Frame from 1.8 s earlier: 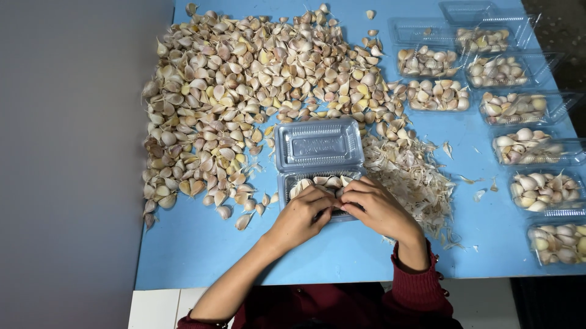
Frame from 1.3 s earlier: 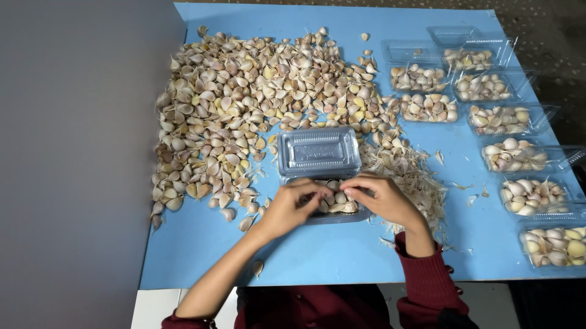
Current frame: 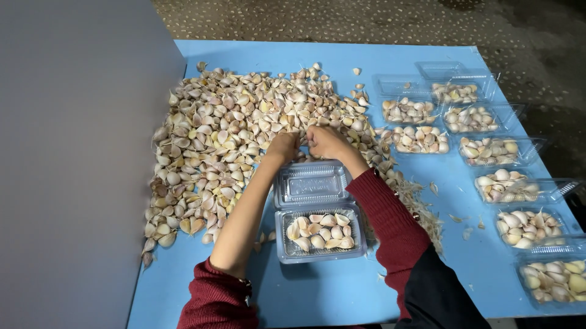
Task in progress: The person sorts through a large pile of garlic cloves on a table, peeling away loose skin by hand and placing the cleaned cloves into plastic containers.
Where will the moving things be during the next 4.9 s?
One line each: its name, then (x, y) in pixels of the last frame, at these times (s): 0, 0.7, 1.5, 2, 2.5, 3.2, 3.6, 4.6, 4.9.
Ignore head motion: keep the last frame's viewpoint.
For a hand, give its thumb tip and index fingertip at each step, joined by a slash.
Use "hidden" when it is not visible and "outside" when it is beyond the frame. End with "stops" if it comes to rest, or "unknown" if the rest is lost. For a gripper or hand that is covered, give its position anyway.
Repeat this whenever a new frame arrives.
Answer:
cream garlic clove: (313, 192) (313, 213) (312, 218) (311, 223) (309, 219) (308, 226) (304, 223) (319, 231) (320, 233)
pale garlic clove: hidden (337, 207) (343, 226) (347, 227) (352, 227) (345, 216) (333, 225) hidden hidden
left hand: (296, 154)/(297, 151) (314, 217)/(306, 197) (314, 223)/(314, 211) (316, 225)/(317, 216) (313, 226)/(311, 216) (315, 229)/(320, 214) (317, 226)/(320, 214) (317, 234)/(324, 231) (317, 236)/(325, 235)
right hand: (313, 153)/(310, 145) (339, 215)/(337, 197) (324, 223)/(322, 211) (325, 221)/(323, 223) (336, 219)/(335, 221) (344, 223)/(337, 195) (329, 236)/(330, 196) (311, 244)/(313, 219) (317, 242)/(317, 225)

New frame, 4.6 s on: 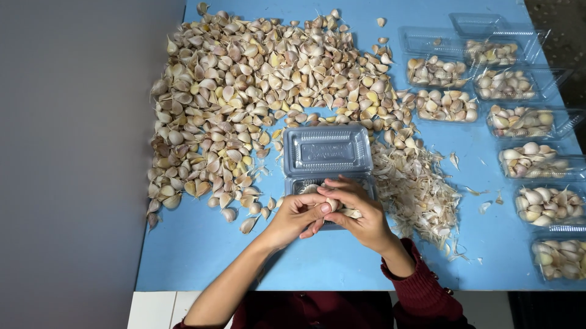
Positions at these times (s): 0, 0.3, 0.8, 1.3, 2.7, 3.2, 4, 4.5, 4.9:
cream garlic clove: (331, 205) (332, 207) (331, 206) (332, 211) (328, 205) (333, 210) (329, 204) (330, 202) (316, 199)
left hand: (328, 207)/(336, 204) (328, 209)/(336, 208) (326, 206)/(333, 209) (330, 211)/(334, 216) (321, 205)/(328, 203) (331, 206)/(333, 214) (322, 204)/(327, 204) (322, 202)/(329, 206) (312, 207)/(333, 181)
right hand: (322, 218)/(325, 192) (329, 217)/(330, 199) (333, 213)/(333, 197) (342, 208)/(338, 204) (384, 171)/(381, 157) (344, 207)/(341, 203) (353, 208)/(352, 211) (362, 197)/(355, 181) (358, 192)/(352, 188)

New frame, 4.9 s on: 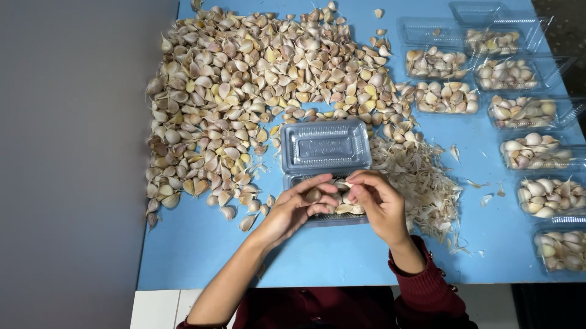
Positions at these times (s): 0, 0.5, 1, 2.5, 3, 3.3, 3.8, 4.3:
cream garlic clove: (314, 195) (325, 191) (300, 183) hidden hidden hidden hidden hidden
left hand: (311, 203)/(332, 177) (319, 198)/(331, 178) (307, 190)/(302, 176) (316, 210)/(325, 210) (270, 170)/(278, 162) (268, 166)/(268, 149) (280, 114)/(288, 102) (307, 105)/(309, 101)
right hand: (357, 188)/(350, 183) (339, 196)/(333, 187) (346, 193)/(341, 182) (332, 218)/(321, 201) (332, 222)/(324, 219) (341, 205)/(335, 201) (356, 94)/(350, 84) (321, 109)/(315, 98)

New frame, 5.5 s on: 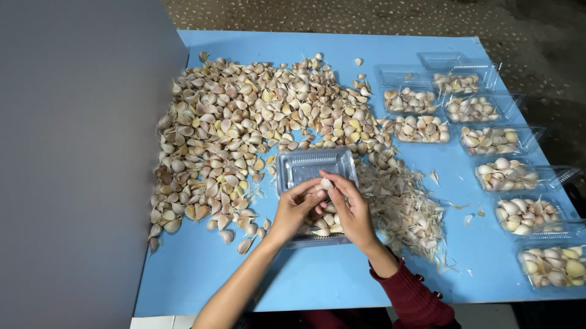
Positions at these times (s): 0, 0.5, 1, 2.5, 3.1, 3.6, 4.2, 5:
pinkish white garlic clove: (325, 184) (322, 196) (324, 199) (320, 198) (319, 196) (308, 209) (306, 188) (299, 218)
left hand: (324, 193)/(325, 179) (323, 201)/(325, 189) (320, 202)/(321, 192) (318, 203)/(326, 196) (318, 199)/(325, 194) (327, 208)/(331, 197) (306, 194)/(309, 175) (301, 223)/(304, 203)
right hand: (331, 190)/(324, 173) (330, 197)/(323, 184) (332, 196)/(327, 189) (345, 196)/(340, 187) (333, 201)/(330, 200) (328, 210)/(322, 190) (323, 218)/(319, 202) (317, 226)/(312, 228)

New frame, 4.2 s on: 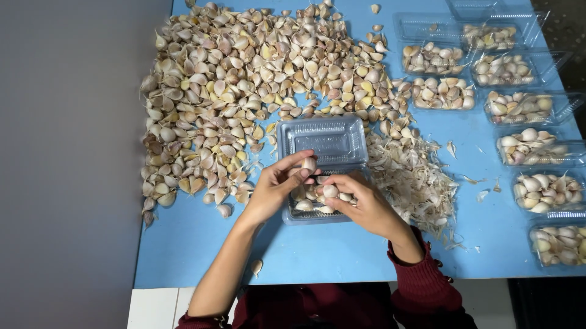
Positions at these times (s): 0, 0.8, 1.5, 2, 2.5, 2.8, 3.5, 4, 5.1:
pinkish white garlic clove: (309, 164) (300, 198) (303, 212) (305, 213) (303, 211) (301, 210) stops
left hand: (309, 176)/(313, 154) (302, 207)/(306, 186) (305, 220)/(318, 205) (304, 211)/(308, 209) (302, 215)/(304, 215) (306, 215)/(309, 213) (288, 113)/(294, 105) (295, 93)/(302, 82) (290, 105)/(302, 102)
right hand: (328, 202)/(324, 184) (321, 210)/(315, 211) (325, 194)/(316, 193) (325, 195)/(316, 194) (328, 194)/(317, 192) (330, 198)/(320, 196) (364, 100)/(360, 90) (312, 87)/(304, 76) (335, 134)/(331, 119)

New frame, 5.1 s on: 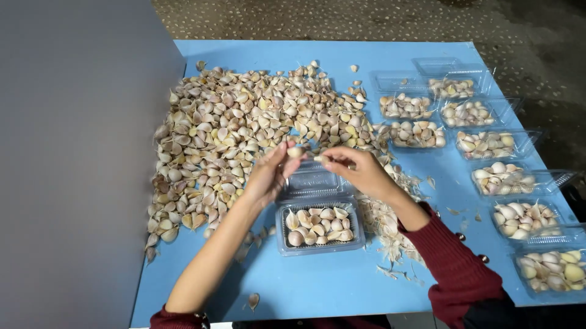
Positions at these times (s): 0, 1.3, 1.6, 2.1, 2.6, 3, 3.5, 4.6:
yellowish garlic clove: (295, 152) (298, 218) (297, 217) (299, 221) (294, 217) (296, 216) (301, 221) (288, 219)
white garlic clove: (320, 159) (337, 222) (336, 224) (335, 222) (336, 221) (334, 222) (336, 230) (336, 230)
left hand: (285, 146)/(296, 143) (314, 216)/(314, 210) (311, 215)/(311, 210) (315, 216)/(316, 211) (310, 215)/(314, 207) (309, 217)/(312, 206) (315, 222)/(318, 216) (309, 215)/(308, 222)
right hand: (325, 168)/(320, 157) (320, 214)/(320, 206) (322, 213)/(320, 209) (322, 216)/(322, 212) (322, 217)/(323, 208) (317, 219)/(319, 207) (316, 228)/(322, 216) (317, 224)/(321, 220)

